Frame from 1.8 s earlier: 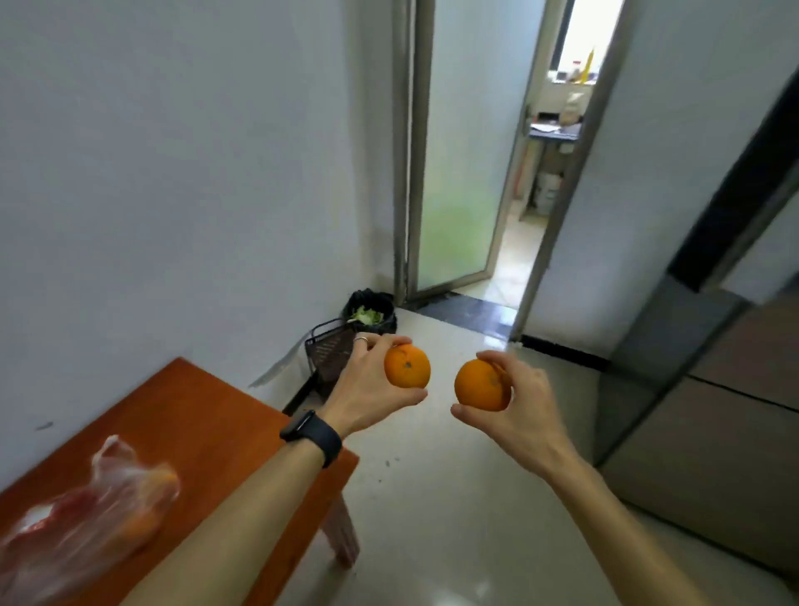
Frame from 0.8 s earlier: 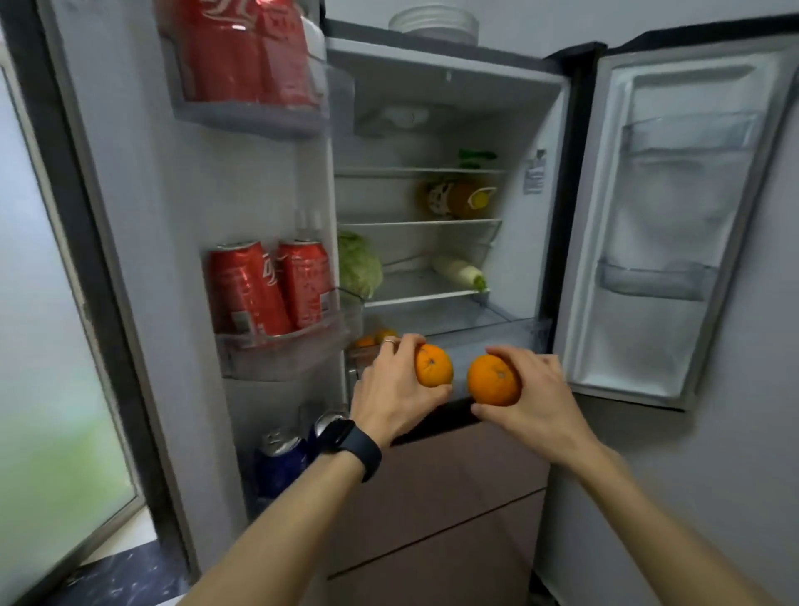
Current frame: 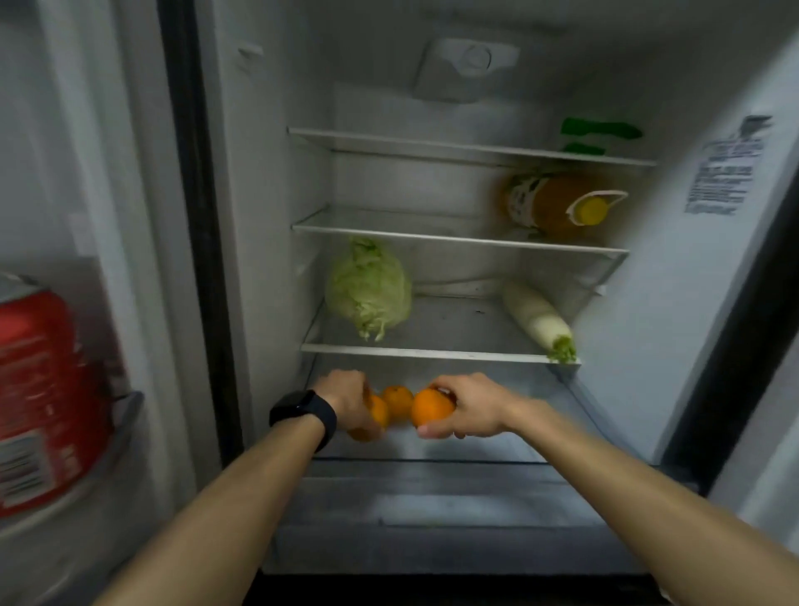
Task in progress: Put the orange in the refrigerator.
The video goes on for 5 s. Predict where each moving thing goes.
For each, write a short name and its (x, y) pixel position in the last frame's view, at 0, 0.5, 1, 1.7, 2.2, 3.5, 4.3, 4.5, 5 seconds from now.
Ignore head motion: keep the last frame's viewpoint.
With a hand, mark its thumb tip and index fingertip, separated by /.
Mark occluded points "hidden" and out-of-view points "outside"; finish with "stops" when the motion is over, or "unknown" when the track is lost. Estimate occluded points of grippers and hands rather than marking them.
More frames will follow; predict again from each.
orange: (375, 411) (364, 438) stops
orange: (432, 409) (398, 438) stops
left hand: (386, 435)/(365, 400) (365, 458)/(368, 411) (363, 452)/(365, 405) (389, 408)/(383, 382) unknown
right hand: (417, 432)/(426, 396) (399, 464)/(385, 420) (398, 457)/(384, 410) (421, 391)/(409, 379) unknown

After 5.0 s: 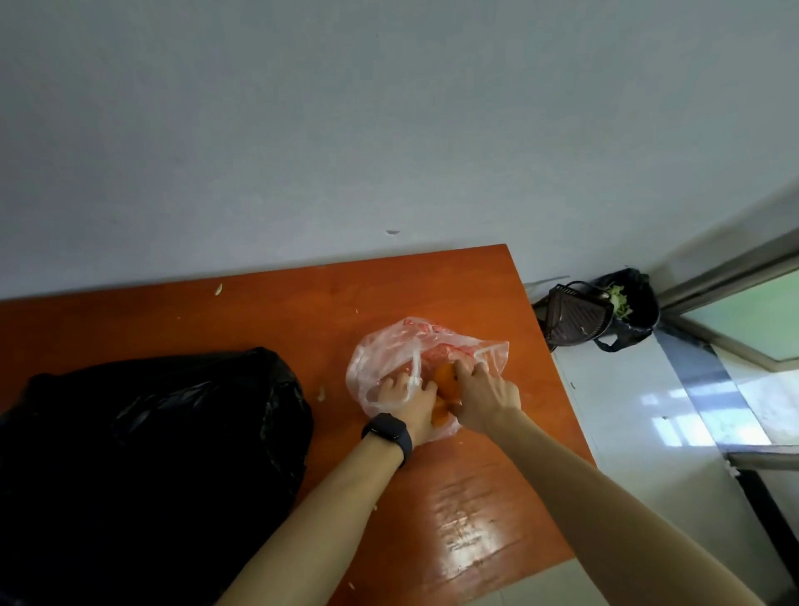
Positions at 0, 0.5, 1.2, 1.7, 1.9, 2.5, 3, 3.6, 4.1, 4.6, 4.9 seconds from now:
orange: (437, 411) (440, 438) (530, 506) outside outside hidden hidden hidden hidden hidden hidden
orange: (448, 380) (473, 423) (642, 549) outside outside hidden hidden hidden hidden hidden hidden
small clear plastic bag with red print: (422, 369) (436, 415) (484, 570) (484, 570) (484, 570) hidden hidden hidden hidden hidden hidden
left hand: (447, 419)/(426, 401) (451, 444)/(423, 437) (543, 496)/(500, 467) outside outside unknown
right hand: (453, 405)/(461, 366) (464, 442)/(475, 404) (594, 531)/(597, 456) outside outside unknown

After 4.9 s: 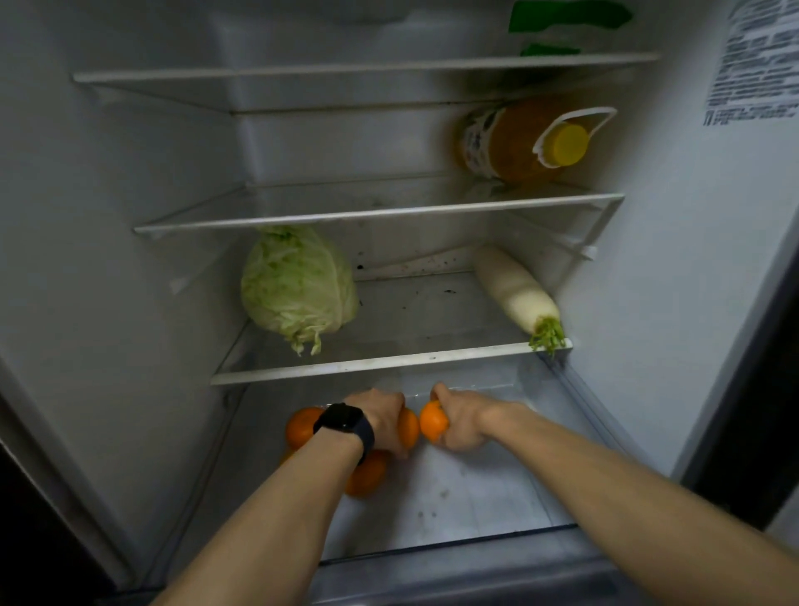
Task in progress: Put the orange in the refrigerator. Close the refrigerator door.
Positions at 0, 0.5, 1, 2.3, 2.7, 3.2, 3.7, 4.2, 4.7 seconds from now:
orange: (406, 429) (411, 483) (411, 483) (411, 483) hidden hidden hidden hidden hidden
orange: (436, 421) (457, 461) (457, 461) (457, 461) hidden hidden hidden hidden hidden
clear refrigerator drawer: (431, 568) (431, 568) (431, 568) (415, 461) (404, 412) (404, 420) (312, 491) stops
left hand: (409, 453)/(400, 410) (408, 426)/(396, 387) (397, 537)/(379, 497) (380, 441)/(359, 383) (382, 399)/(364, 353) (388, 417)/(362, 367) outside unknown
right hand: (436, 438)/(438, 395) (445, 421)/(447, 401) (538, 566)/(538, 507) (476, 424)/(483, 372) (460, 383)/(465, 350) (473, 406)/(472, 348) outside unknown

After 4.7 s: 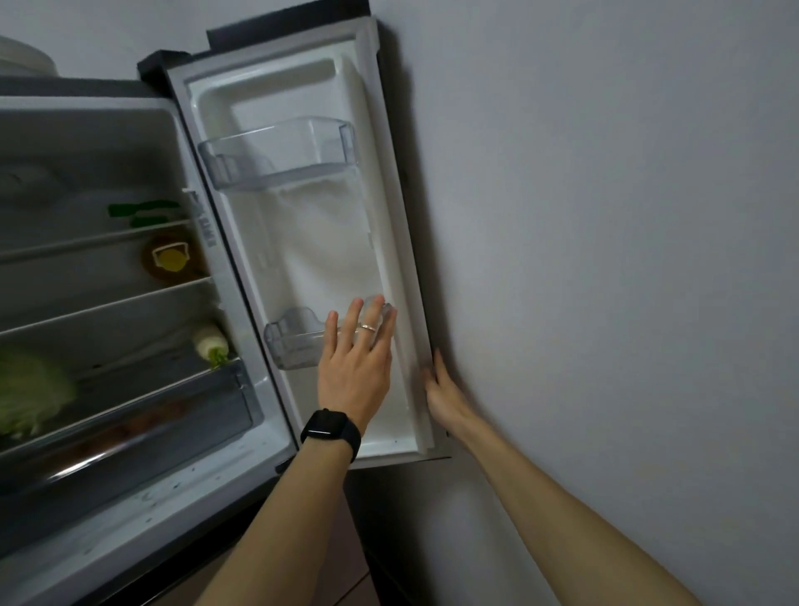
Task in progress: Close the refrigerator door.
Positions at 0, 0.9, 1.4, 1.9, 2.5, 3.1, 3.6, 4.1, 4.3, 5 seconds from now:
right refrigerator door: (312, 250) (217, 355) (171, 321) (149, 306) hidden hidden hidden hidden hidden hidden
left hand: (378, 347)/(384, 308) (153, 437)/(146, 391) (146, 436)/(68, 394) (105, 428)/(67, 391) (88, 472)/(61, 420) outside unknown
right hand: (424, 363)/(436, 347) (262, 504)/(296, 410) (165, 541)/(187, 446) (183, 497)/(171, 442) (173, 501)/(151, 453) outside outside outside outside outside

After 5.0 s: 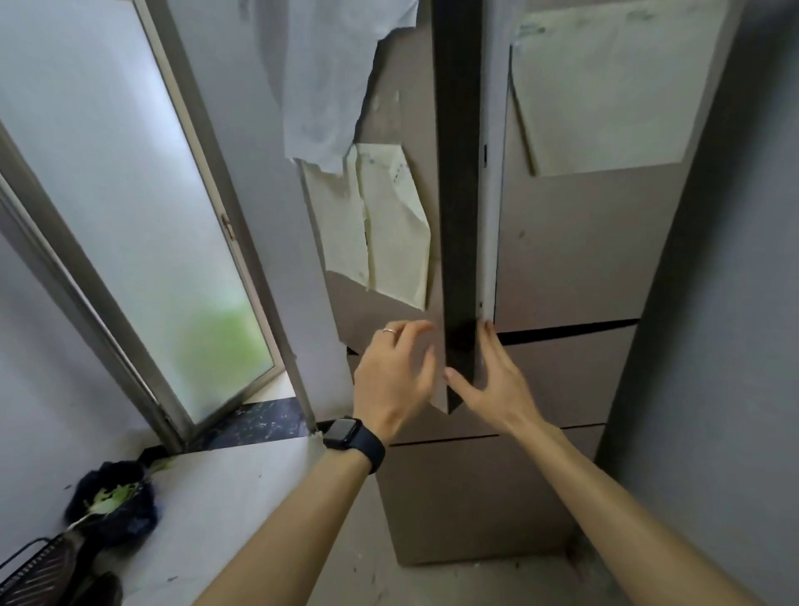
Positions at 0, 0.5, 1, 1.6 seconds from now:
left refrigerator door: (381, 200) (390, 138) (377, 161) (380, 183)
left hand: (433, 348)/(429, 321) (496, 234)/(491, 180) (504, 221)/(499, 175) (502, 212)/(494, 172)
right hand: (442, 367)/(481, 315) (473, 324)/(498, 280) (482, 311)/(529, 260) (483, 300)/(523, 262)

